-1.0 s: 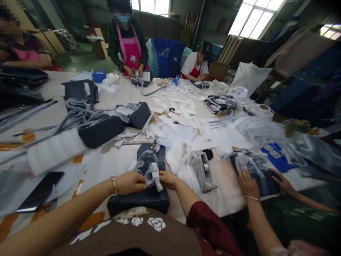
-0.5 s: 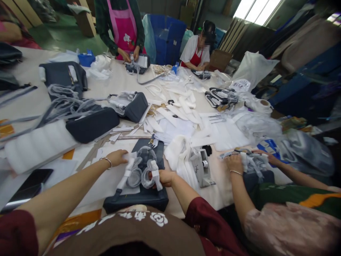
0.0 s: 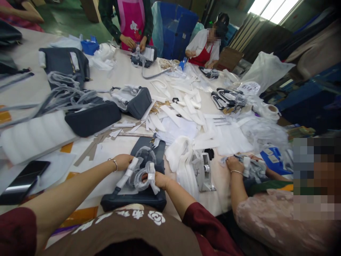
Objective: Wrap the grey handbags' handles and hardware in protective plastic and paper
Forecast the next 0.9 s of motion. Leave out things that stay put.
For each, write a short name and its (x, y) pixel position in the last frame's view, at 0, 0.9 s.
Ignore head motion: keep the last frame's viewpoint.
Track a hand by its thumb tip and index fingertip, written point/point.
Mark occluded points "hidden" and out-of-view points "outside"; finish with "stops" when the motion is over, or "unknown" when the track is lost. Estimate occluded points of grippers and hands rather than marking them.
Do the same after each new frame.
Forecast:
left hand: (131, 166)/(133, 166) (129, 161)/(133, 155)
right hand: (142, 184)/(142, 180) (146, 180)/(145, 172)

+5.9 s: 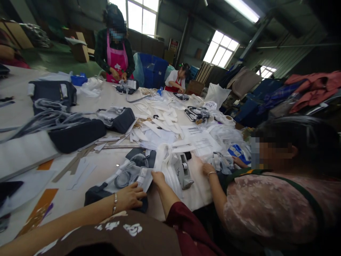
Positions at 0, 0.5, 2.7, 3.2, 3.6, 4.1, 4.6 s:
dark grey handbag with wrapped handles: (126, 183) (123, 183) (120, 188) (121, 188) (126, 181) (134, 167) (114, 183)
left hand: (140, 207)/(138, 208) (131, 207)/(142, 193) (111, 177)/(106, 181) (105, 183)/(108, 190) unknown

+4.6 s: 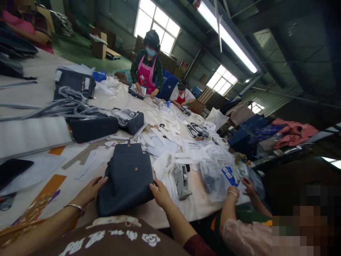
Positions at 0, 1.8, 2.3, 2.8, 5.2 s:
dark grey handbag with wrapped handles: (127, 179) (129, 189) (130, 187) (132, 184) (128, 185)
left hand: (106, 175)/(103, 177) (103, 208)/(107, 206) unknown
right hand: (150, 185)/(150, 179) (140, 155)/(141, 155) unknown

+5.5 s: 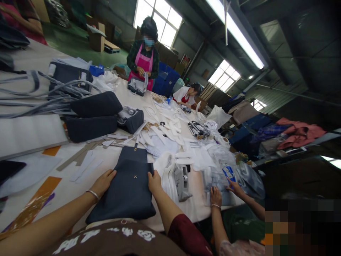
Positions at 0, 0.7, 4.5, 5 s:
dark grey handbag with wrapped handles: (127, 187) (133, 182) stops
left hand: (117, 171)/(119, 175) (118, 180)/(130, 170) (114, 164)/(119, 156) unknown
right hand: (150, 173)/(150, 173) (136, 184)/(140, 170) unknown

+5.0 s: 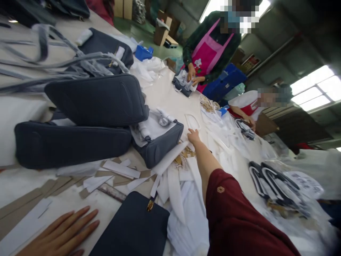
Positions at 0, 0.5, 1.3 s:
dark grey handbag with wrapped handles: (132, 232) (132, 232) outside

